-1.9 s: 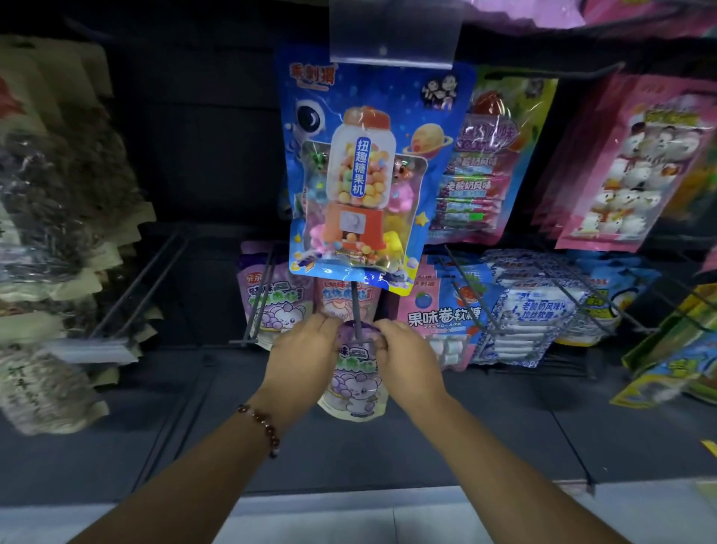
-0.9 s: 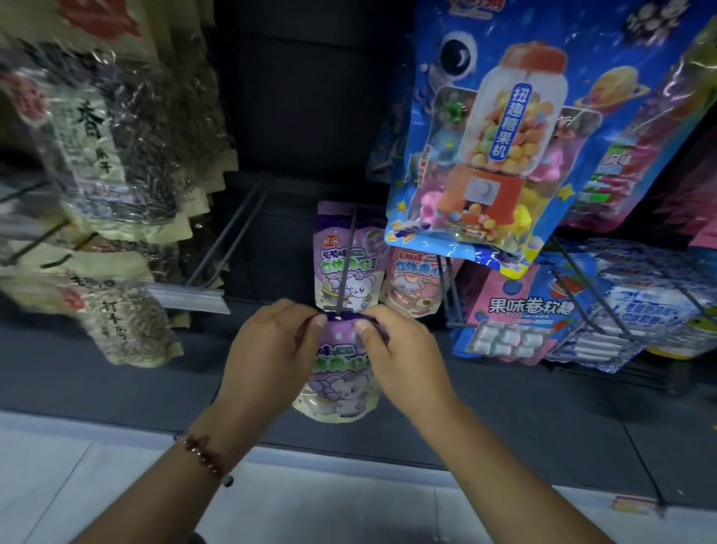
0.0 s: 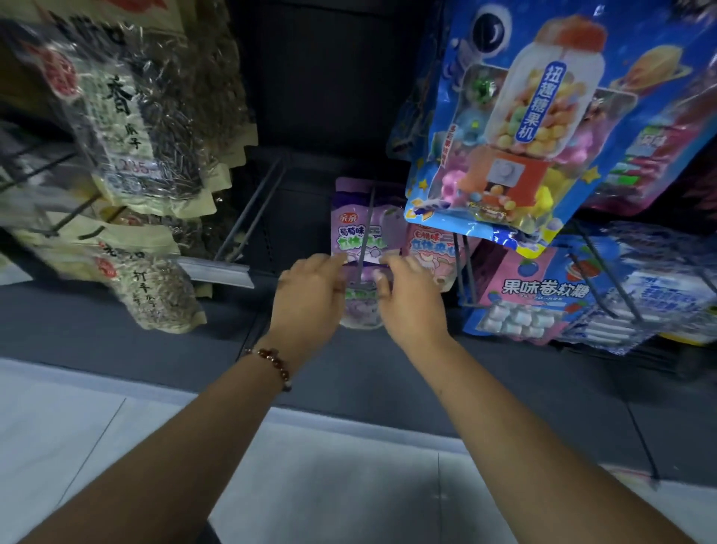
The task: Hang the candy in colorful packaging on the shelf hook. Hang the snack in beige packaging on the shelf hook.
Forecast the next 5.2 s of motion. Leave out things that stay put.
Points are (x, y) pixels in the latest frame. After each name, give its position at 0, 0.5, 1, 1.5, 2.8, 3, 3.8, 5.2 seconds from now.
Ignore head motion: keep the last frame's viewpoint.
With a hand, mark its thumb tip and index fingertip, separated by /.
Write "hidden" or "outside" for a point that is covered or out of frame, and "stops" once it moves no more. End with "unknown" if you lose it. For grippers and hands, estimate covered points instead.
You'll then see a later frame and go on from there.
purple candy pouch: (362, 297) (379, 290) stops
beige bag of dark sunflower seeds: (129, 112) (129, 112) (129, 112) (129, 112) (129, 112) (129, 112) (113, 95) outside
left hand: (333, 284)/(340, 259) (194, 83)/(154, 44) unknown
right hand: (381, 277)/(383, 265) (420, 182)/(408, 82) unknown

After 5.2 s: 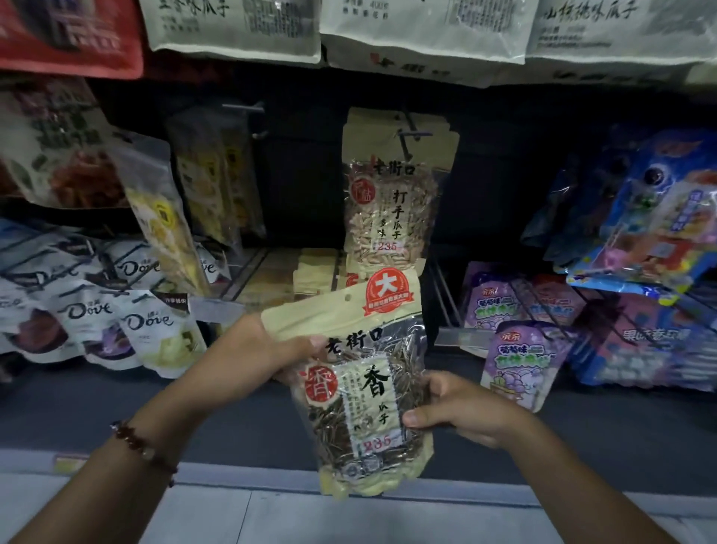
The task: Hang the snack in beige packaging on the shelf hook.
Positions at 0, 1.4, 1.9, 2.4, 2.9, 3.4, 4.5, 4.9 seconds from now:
beige bag of dark sunflower seeds: (358, 387) (283, 415) (273, 407) (271, 424) (285, 399) (318, 374) (328, 346) (329, 356)
beige bag of pale sunflower seeds: hidden (314, 347) (336, 360) (366, 393) (404, 384) (394, 396) (390, 399) (399, 411)
left hand: (323, 341)/(328, 326) (275, 380)/(254, 400) (267, 367)/(248, 388) (257, 375)/(256, 389) (275, 349)/(276, 359) (309, 325)/(311, 334) (308, 310)/(317, 309) (292, 320)/(298, 297)
right hand: (404, 424)/(396, 395) (344, 316)/(341, 315) (340, 320)/(340, 327) (370, 339)/(369, 346) (427, 330)/(424, 337) (411, 347)/(412, 357) (404, 357)/(406, 363) (411, 362)/(409, 370)

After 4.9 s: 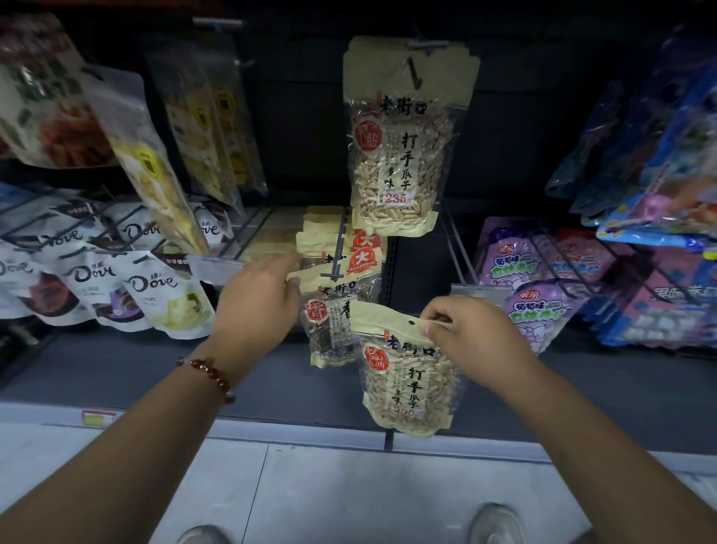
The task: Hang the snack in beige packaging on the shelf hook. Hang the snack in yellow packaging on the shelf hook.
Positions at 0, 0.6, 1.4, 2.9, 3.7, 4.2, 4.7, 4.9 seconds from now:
beige bag of dark sunflower seeds: (334, 314) (297, 333) stops
beige bag of pale sunflower seeds: (409, 370) (406, 377) (404, 227) (400, 195) (400, 187) stops
left hand: (294, 277)/(300, 253) (368, 302)/(359, 283) (384, 67)/(372, 92) (364, 227)/(349, 155) (126, 341)/(77, 265) (129, 310)/(101, 252) (102, 325)/(70, 252) (98, 306)/(68, 240)
right hand: (422, 320)/(420, 328) (419, 291)/(417, 296) (477, 73)/(482, 98) (400, 218)/(413, 123) (194, 330)/(198, 250) (201, 288)/(213, 236) (189, 307)/(208, 235) (143, 257)/(191, 197)

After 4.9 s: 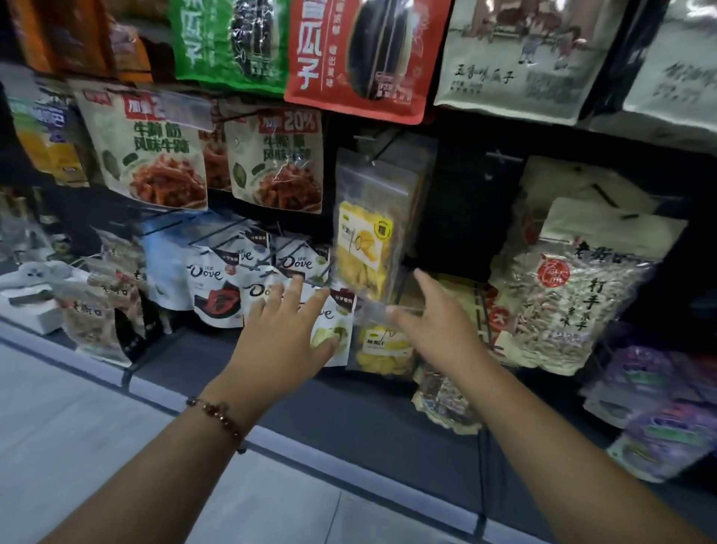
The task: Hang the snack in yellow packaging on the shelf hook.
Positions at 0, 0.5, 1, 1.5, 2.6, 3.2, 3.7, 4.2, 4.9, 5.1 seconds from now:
clear yellow bag of dried mango: (366, 233) (368, 234) (327, 260) (356, 399) (350, 404) (351, 397) (339, 399) (325, 417) (337, 386) (338, 370)
clear yellow bag of dried pineapple: (384, 342) (384, 342) (384, 342) (384, 342) (384, 342) (382, 340) (385, 358) (396, 380) (368, 295) (350, 245)
left hand: (339, 331)/(325, 276) (311, 308)/(301, 262) (278, 272)/(230, 215) (329, 362)/(313, 360) (348, 363)/(340, 370) (348, 353)/(343, 362) (334, 353)/(332, 364) (318, 360)/(319, 371) (320, 330)/(313, 343) (321, 322)/(314, 333)
right hand: (388, 303)/(418, 263) (380, 251)/(375, 247) (367, 274)/(363, 258) (397, 401)/(384, 394) (427, 338)/(425, 289) (418, 318)/(413, 300) (415, 328)/(412, 333) (425, 336)/(420, 344) (413, 211)/(401, 214) (396, 162)/(384, 164)

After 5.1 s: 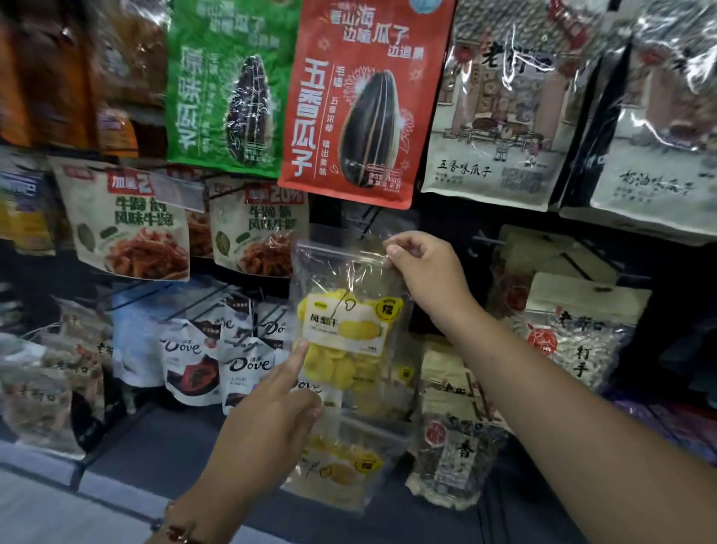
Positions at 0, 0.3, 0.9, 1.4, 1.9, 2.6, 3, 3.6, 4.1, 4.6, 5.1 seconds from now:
clear yellow bag of dried mango: (339, 463) (348, 443) (370, 432) (378, 429) (384, 421) (369, 421) (369, 418) (359, 490) (369, 477) (378, 431) (382, 421)
clear yellow bag of dried pineapple: (347, 323) (346, 306) (345, 299) (352, 304) (342, 306) (349, 282) (358, 283) stops
left hand: (319, 409)/(313, 422) (340, 372)/(335, 384) (360, 373)/(355, 387) (360, 395)/(356, 399) (359, 389)/(361, 397) (375, 354)/(373, 359) (358, 369)/(356, 374) (358, 418)/(354, 428) (359, 418)/(356, 429) (354, 382)/(357, 386) (356, 375)/(361, 377)
right hand: (391, 244)/(381, 247) (378, 235)/(376, 245) (383, 237)/(378, 241) (392, 239)/(383, 238) (378, 242)/(369, 248) (369, 282)/(369, 239) (371, 333)/(373, 296) (397, 431)/(395, 441) (403, 429)/(403, 438) (404, 394)/(404, 400) (405, 379)/(403, 386)

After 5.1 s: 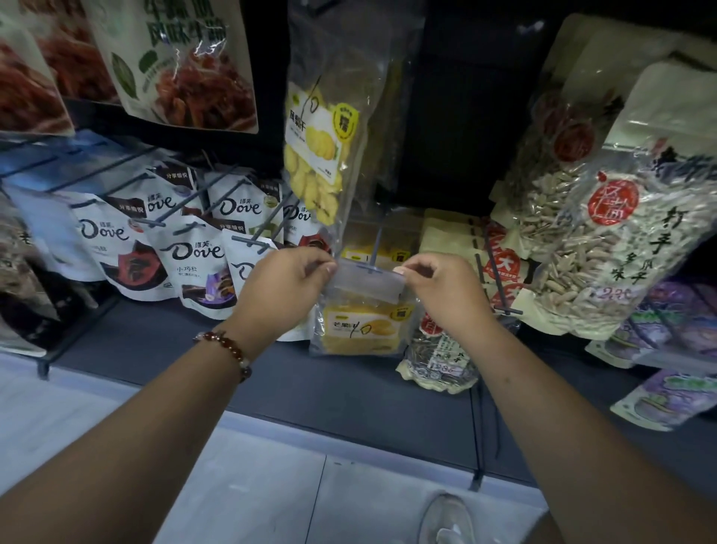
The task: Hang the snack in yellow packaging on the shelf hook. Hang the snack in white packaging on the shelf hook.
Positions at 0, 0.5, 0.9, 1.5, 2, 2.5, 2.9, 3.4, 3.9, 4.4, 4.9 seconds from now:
white and green Dove pouch: (249, 269) (249, 269) (249, 269) (249, 269) (249, 269) (267, 284) (260, 291) (223, 358) (125, 356) (111, 339) (108, 336)
white and purple Dove pouch: (197, 267) (197, 267) (197, 267) (197, 267) (197, 267) (197, 267) (197, 267) (197, 267) (197, 267) (190, 267) (199, 315)
left hand: (329, 262)/(337, 265) (327, 269)/(333, 261) (299, 302)/(299, 266) (192, 397)/(167, 321) (203, 325)/(180, 265) (245, 267)/(239, 224) (230, 260)/(232, 255) (190, 313)/(194, 307) (78, 315)/(89, 309) (58, 299)/(57, 309) (32, 295)/(45, 304)
right hand: (396, 266)/(393, 275) (393, 259)/(404, 247) (416, 268)/(420, 234) (280, 401)/(294, 314) (248, 318)/(269, 256) (272, 266)/(288, 221) (265, 255)/(275, 247) (216, 301)/(232, 304) (172, 283)/(189, 225) (208, 235)/(204, 224) (186, 260)/(178, 264)

